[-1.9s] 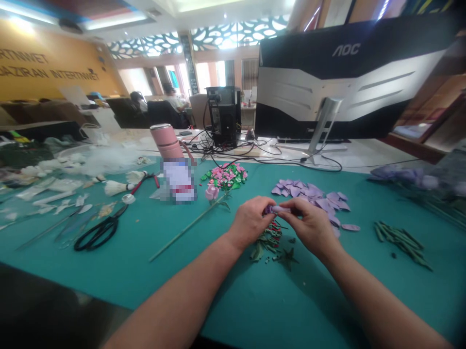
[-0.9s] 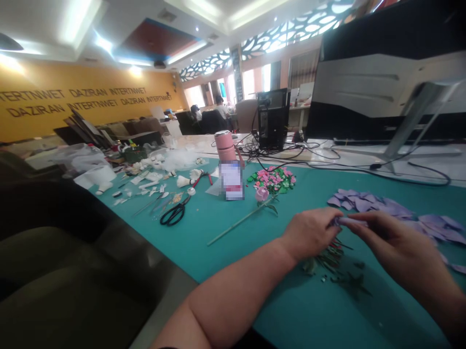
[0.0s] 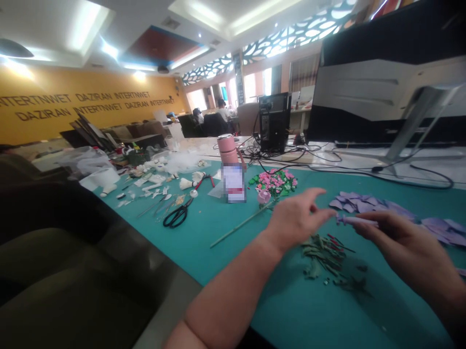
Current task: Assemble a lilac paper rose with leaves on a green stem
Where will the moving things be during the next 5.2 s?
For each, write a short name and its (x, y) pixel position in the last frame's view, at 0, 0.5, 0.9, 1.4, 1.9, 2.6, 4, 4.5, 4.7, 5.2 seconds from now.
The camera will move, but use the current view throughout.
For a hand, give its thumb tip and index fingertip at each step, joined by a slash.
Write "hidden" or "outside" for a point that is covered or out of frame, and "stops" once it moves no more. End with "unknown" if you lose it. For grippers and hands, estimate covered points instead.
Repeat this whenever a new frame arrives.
lilac rose bud: (348, 220) (354, 219) (356, 218) (348, 217) (351, 214) (344, 213) (339, 210) (332, 205) stops
lilac petal: hidden hidden hidden hidden hidden hidden (397, 226) (366, 218) (357, 218) (349, 217)
left hand: (339, 213)/(327, 193) (223, 174)/(220, 172) (226, 174)/(223, 175) (245, 163)/(245, 163) (354, 226)/(359, 211) (349, 220)/(343, 214) (342, 218)/(339, 211) (340, 216)/(336, 205) stops
right hand: (355, 224)/(356, 220) (358, 223)/(358, 218) (359, 221)/(359, 218) (357, 219)/(352, 216) (360, 216)/(356, 212) (356, 215)/(348, 212) (409, 236)/(399, 236) (375, 231)/(381, 230) (365, 229)/(367, 229) (359, 219)/(354, 220)

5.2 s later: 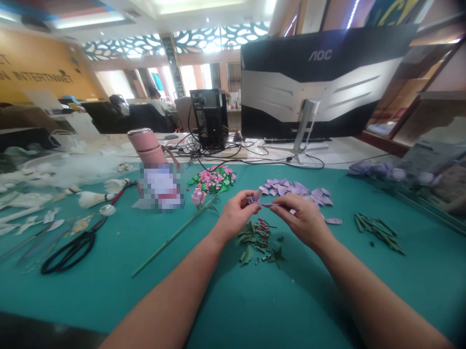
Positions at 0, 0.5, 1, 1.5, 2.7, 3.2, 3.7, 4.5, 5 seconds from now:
lilac petal: hidden hidden hidden hidden hidden hidden hidden (292, 208) (288, 200)
right hand: (272, 206)/(270, 208) (274, 205)/(268, 204) (274, 205)/(268, 204) (272, 206)/(267, 204) (271, 207)/(274, 206) (271, 207)/(274, 205) (293, 192)/(293, 190) (293, 212)/(295, 214) (285, 205)/(288, 206)

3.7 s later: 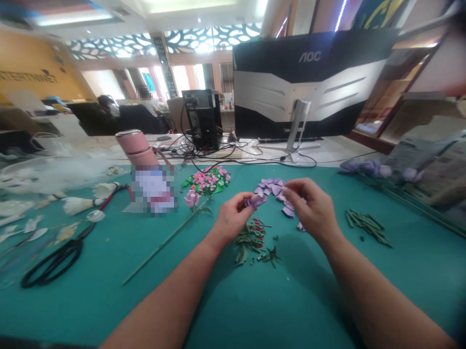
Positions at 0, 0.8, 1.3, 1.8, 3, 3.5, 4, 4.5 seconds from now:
lilac petal: hidden (286, 207) (281, 199) (277, 198) (260, 203) stops
right hand: (285, 192)/(285, 189) (287, 212)/(288, 213) (278, 205)/(282, 205) (274, 202)/(277, 202) (268, 208)/(263, 205) (267, 209)/(262, 207) stops

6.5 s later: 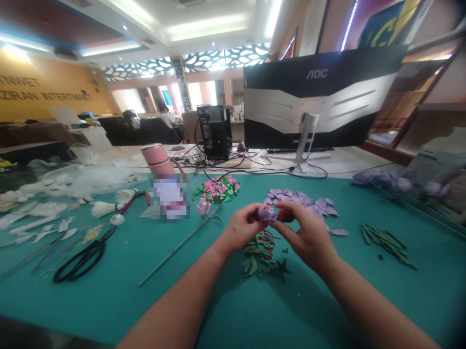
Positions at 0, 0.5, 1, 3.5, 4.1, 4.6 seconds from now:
lilac rose bud: (267, 212) (270, 215) (255, 199) (261, 207) stops
lilac petal: hidden hidden hidden (285, 210) (273, 212) (271, 214)
left hand: (273, 221)/(272, 209) (277, 227)/(266, 213) (264, 210)/(261, 204) (267, 219)/(266, 213) (267, 215)/(268, 207) (267, 213)/(268, 207)
right hand: (274, 222)/(274, 210) (272, 224)/(275, 217) (313, 197)/(311, 197) (287, 215)/(290, 213) (281, 219)/(280, 219) (280, 221)/(279, 224)

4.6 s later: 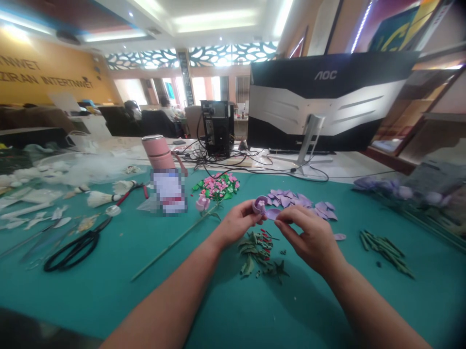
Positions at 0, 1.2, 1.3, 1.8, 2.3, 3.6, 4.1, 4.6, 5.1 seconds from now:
lilac rose bud: (260, 206) (262, 208) (262, 208) (264, 211) (266, 212) (269, 213) (269, 214) (273, 217) (251, 200)
left hand: (267, 214)/(268, 208) (268, 215)/(270, 210) (268, 215)/(270, 210) (269, 215)/(271, 209) (270, 217)/(271, 208) (272, 216)/(274, 208) (274, 217)/(274, 209) (272, 223)/(275, 212) (259, 211)/(258, 207)
right hand: (280, 222)/(279, 225) (278, 223)/(276, 226) (278, 223)/(276, 226) (278, 223)/(278, 226) (278, 223)/(277, 226) (275, 222)/(276, 215) (275, 222)/(276, 216) (274, 233)/(280, 220) (292, 214)/(294, 207)

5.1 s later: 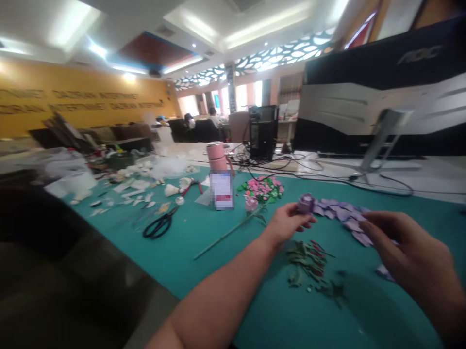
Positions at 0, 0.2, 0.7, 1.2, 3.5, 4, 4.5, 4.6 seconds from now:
lilac rose bud: (306, 205) (305, 202) (304, 200) (304, 199) hidden hidden (340, 222) (344, 223)
lilac petal: hidden hidden hidden (392, 232) hidden hidden (340, 245) (344, 246)
left hand: (316, 217)/(314, 213) (315, 214)/(311, 212) (317, 212)/(311, 208) (316, 211)/(309, 207) (217, 182)/(214, 182) (215, 174)/(217, 176) (345, 237)/(338, 217) (351, 240)/(344, 220)
right hand: (361, 228)/(364, 220) (370, 218)/(370, 216) (413, 217)/(402, 212) (405, 228)/(393, 224) unknown

